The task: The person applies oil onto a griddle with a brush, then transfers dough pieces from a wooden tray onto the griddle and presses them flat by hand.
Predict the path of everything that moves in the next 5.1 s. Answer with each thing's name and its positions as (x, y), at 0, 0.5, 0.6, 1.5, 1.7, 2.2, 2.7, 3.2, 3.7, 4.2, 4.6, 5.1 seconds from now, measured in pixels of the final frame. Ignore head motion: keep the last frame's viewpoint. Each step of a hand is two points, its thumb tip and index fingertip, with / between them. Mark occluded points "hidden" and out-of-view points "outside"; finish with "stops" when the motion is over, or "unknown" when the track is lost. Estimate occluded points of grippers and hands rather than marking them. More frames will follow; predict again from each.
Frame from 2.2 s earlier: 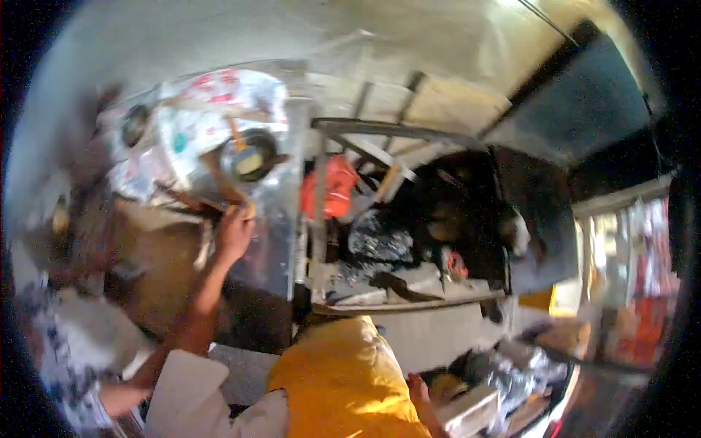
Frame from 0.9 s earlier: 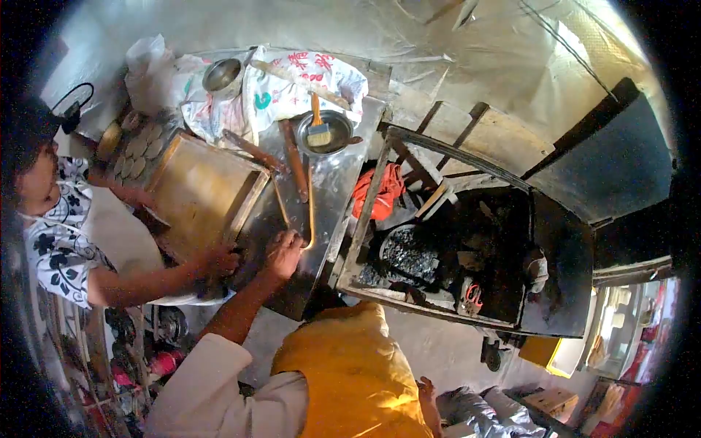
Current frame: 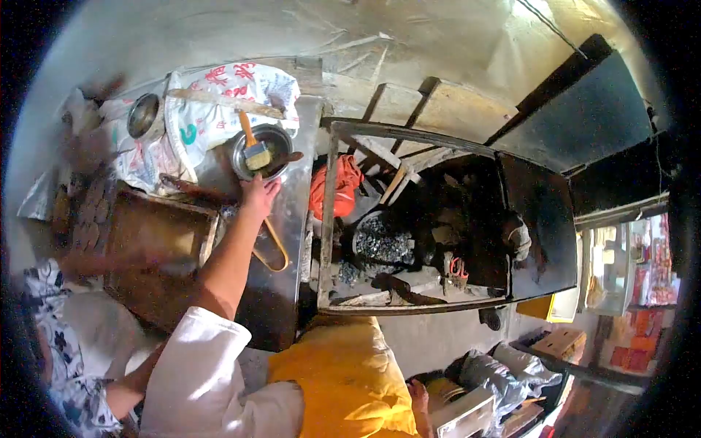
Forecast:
steel oil bowl: (261, 153) (329, 212) (367, 251) (484, 395) (488, 401) (511, 383) (541, 344) (553, 327) (556, 313) (557, 280) (553, 267) (557, 257)
orange-handled brush: (252, 145) (334, 190) (379, 233) (484, 408) (489, 413) (514, 392) (545, 347) (554, 338) (560, 327) (560, 289) (556, 277) (563, 267)
brown-handled brush: (287, 159) (343, 252) (376, 295) (482, 413) (505, 430) (543, 407) (578, 354) (584, 330) (582, 313) (583, 279) (579, 264) (576, 255)
left hand: (259, 173)/(262, 173) (301, 230)/(295, 219) (333, 264)/(333, 259) (470, 380)/(471, 384) (478, 385)/(477, 389) (506, 366)/(497, 374) (530, 344)/(524, 339) (540, 333)/(536, 329) (546, 320)/(538, 317) (546, 290)/(538, 285) (541, 277)/(533, 270) (546, 268)/(541, 263)
right hand: (406, 386)/(409, 380) (402, 371)/(412, 361) (415, 356)/(423, 345) outside/(465, 431) (468, 436)/(477, 430) (519, 407)/(527, 403) (551, 364)/(558, 359) (570, 335)/(573, 329) (576, 316)/(574, 312) (568, 294)/(571, 287) (577, 270)/(573, 270) (576, 259)/(573, 261)

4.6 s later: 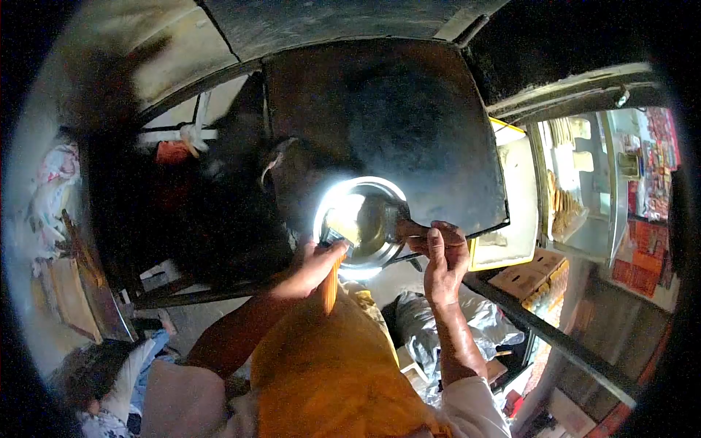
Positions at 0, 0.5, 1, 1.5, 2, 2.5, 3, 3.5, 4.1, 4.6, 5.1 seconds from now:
steel oil bowl: (361, 227) (372, 206) (277, 187) (235, 203) (236, 211) (239, 215) (240, 222) (245, 225) (272, 219) (292, 222) (361, 210)
orange-handled brush: (334, 263) (351, 240) (267, 230) (230, 244) (231, 251) (232, 255) (235, 262) (239, 266) (261, 262) (279, 264) (341, 246)
brown-handled brush: (407, 228) (417, 197) (402, 123) (373, 94) (439, 182) (426, 128) (386, 119) (353, 163) (398, 238) (435, 241) (491, 156)
left hand: (345, 245)/(335, 231) (357, 225)/(352, 214) (268, 218)/(260, 211) (223, 237)/(222, 235) (226, 244)/(220, 236) (229, 251)/(217, 245) (231, 270)/(229, 255) (234, 261)/(226, 254) (260, 251)/(249, 233) (281, 256)/(269, 235) (344, 234)/(338, 218)
right hand: (433, 231)/(432, 225) (453, 193)/(445, 199) (409, 125)/(407, 120) (380, 100)/(383, 90) (439, 187)/(437, 168) (427, 144)/(425, 131) (386, 136)/(382, 123) (357, 169)/(351, 159) (412, 244)/(410, 233) (442, 245)/(442, 233) (506, 160)/(501, 156)

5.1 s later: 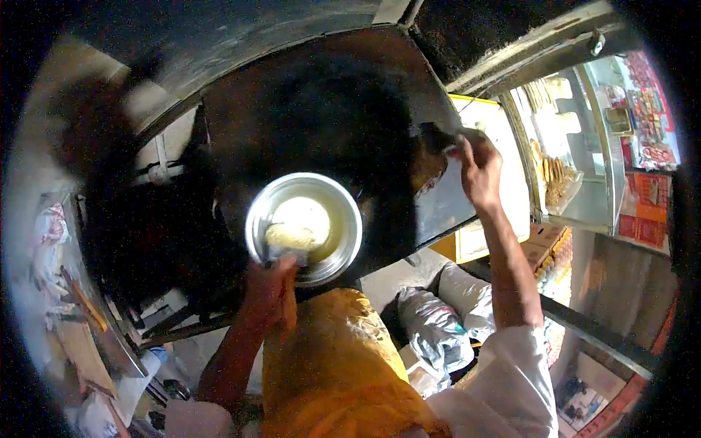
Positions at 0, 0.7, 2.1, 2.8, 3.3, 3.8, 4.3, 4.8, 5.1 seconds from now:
steel oil bowl: (303, 229) (311, 219) (220, 253) (216, 261) (233, 245) (206, 268) (197, 250) (204, 310) (231, 359)
orange-handled brush: (288, 268) (296, 258) (219, 290) (218, 298) (229, 284) (209, 306) (192, 287) (205, 342) (235, 380)
brown-handled brush: (444, 140) (425, 123) (253, 109) (356, 80) (432, 123) (273, 100) (419, 204) (369, 192) (297, 308)
left hand: (288, 257)/(283, 240) (299, 246)/(291, 230) (217, 287)/(210, 283) (214, 296)/(221, 292) (230, 287)/(218, 271) (205, 300)/(208, 294) (191, 288)/(189, 274) (207, 328)/(206, 309) (233, 365)/(231, 350)
right hand: (461, 142)/(456, 138) (437, 132)/(435, 129) (270, 116)/(272, 112) (365, 107)/(367, 106) (422, 153)/(424, 143) (291, 126)/(290, 125) (417, 226)/(419, 211) (359, 224)/(359, 200) (334, 334)/(319, 331)

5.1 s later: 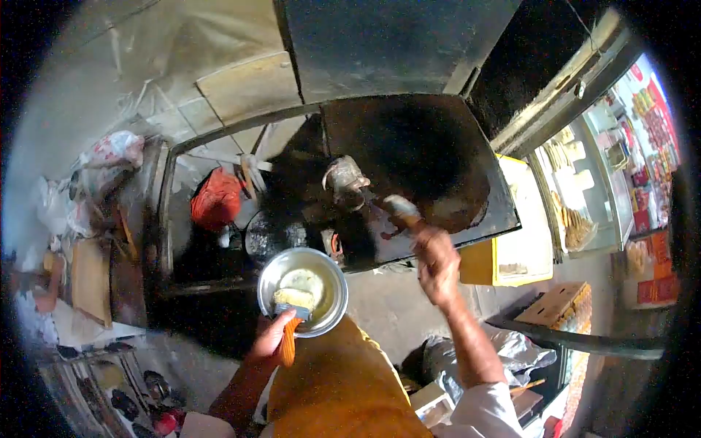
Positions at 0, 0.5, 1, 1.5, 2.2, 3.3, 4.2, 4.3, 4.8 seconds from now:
U-shaped bamboo tongs: (124, 232) (124, 232) (124, 232) (124, 232) (121, 244) (110, 187) stops
steel oil bowl: (302, 291) (260, 309) (152, 240) (127, 186) stops
orange-handled brush: (290, 322) (255, 338) (149, 257) (129, 192) stops
brown-handled brush: (406, 215) (251, 334) (158, 241) (132, 183) stops
left hand: (290, 311)/(291, 301) (257, 326)/(260, 315) (144, 257)/(155, 254) (126, 201)/(131, 202) (125, 274)/(124, 268) (200, 378)/(202, 376) (179, 366)/(180, 363) (176, 371)/(177, 370) (170, 347)/(172, 345)
right hand: (424, 253)/(418, 238) (279, 366)/(261, 340) (216, 336)/(222, 315) (214, 340)/(224, 325) (225, 332)/(236, 320) (310, 358)/(314, 354) (278, 365)/(281, 358) (274, 370)/(275, 362) (257, 373)/(262, 368)

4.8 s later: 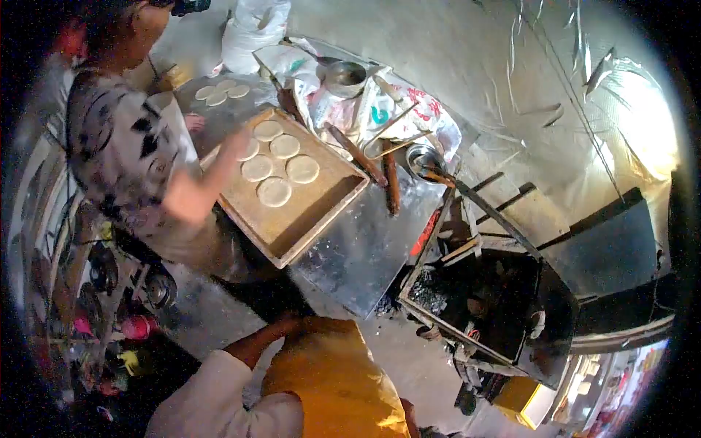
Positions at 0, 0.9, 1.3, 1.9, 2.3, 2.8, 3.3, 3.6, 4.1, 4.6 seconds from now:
left hand: (303, 323)/(299, 318) (312, 345)/(309, 334) (348, 360)/(356, 355) (253, 229)/(262, 224) (254, 221)/(263, 210) (366, 372)/(374, 354) (268, 351)/(264, 356) (280, 332)/(279, 333) (285, 324)/(282, 325) (261, 286)/(266, 294)
right hand: (392, 399)/(393, 396) (400, 385)/(397, 385) (397, 389)/(394, 390) (396, 398)/(394, 398) (395, 396)/(395, 393) (396, 393)/(396, 389) (407, 390)/(404, 386) (401, 385)/(400, 381) (392, 392)/(394, 386) (395, 390)/(395, 388)

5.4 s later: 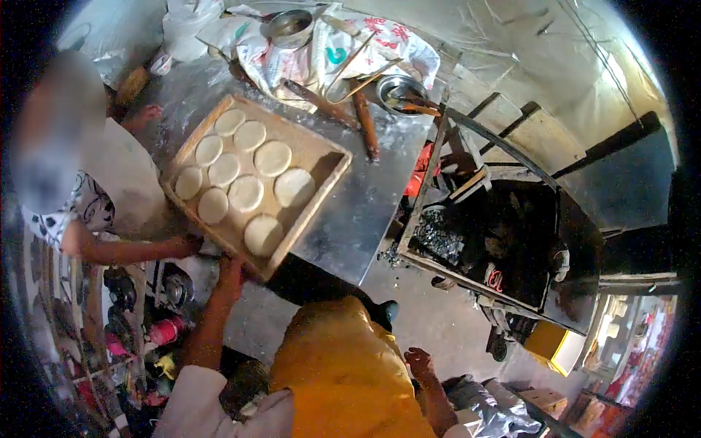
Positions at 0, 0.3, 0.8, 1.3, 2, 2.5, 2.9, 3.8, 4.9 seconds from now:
wooden tray: (254, 184) (312, 226) (350, 227) (353, 240) (361, 263) (352, 217) (350, 178) stops
brown wooden rolling pin: (366, 123) (366, 123) (366, 123) (363, 123) (334, 131) (318, 104) stops
round dough piece: (223, 170) (282, 224) (330, 230) (332, 236) (341, 260) (330, 217) (331, 174) (338, 186) hidden
round dough piece: (245, 193) (320, 244) (369, 246) (368, 259) (378, 284) (371, 232) (369, 184) (376, 196) (417, 194)
left hand: (247, 254)/(247, 255) (337, 309)/(335, 303) (385, 304)/(391, 306) (369, 159)/(379, 149) (384, 159)/(403, 152) (278, 173)/(268, 151) (296, 182)/(297, 163) (326, 173)/(331, 157) (381, 156)/(424, 168)
right hand: (408, 353)/(408, 349) (429, 328)/(429, 320) (423, 293)/(428, 276) (413, 313)/(424, 296) (425, 332)/(431, 324) (427, 285)/(429, 276) (415, 233)/(428, 217) (385, 195)/(391, 196) (403, 228)/(419, 186)

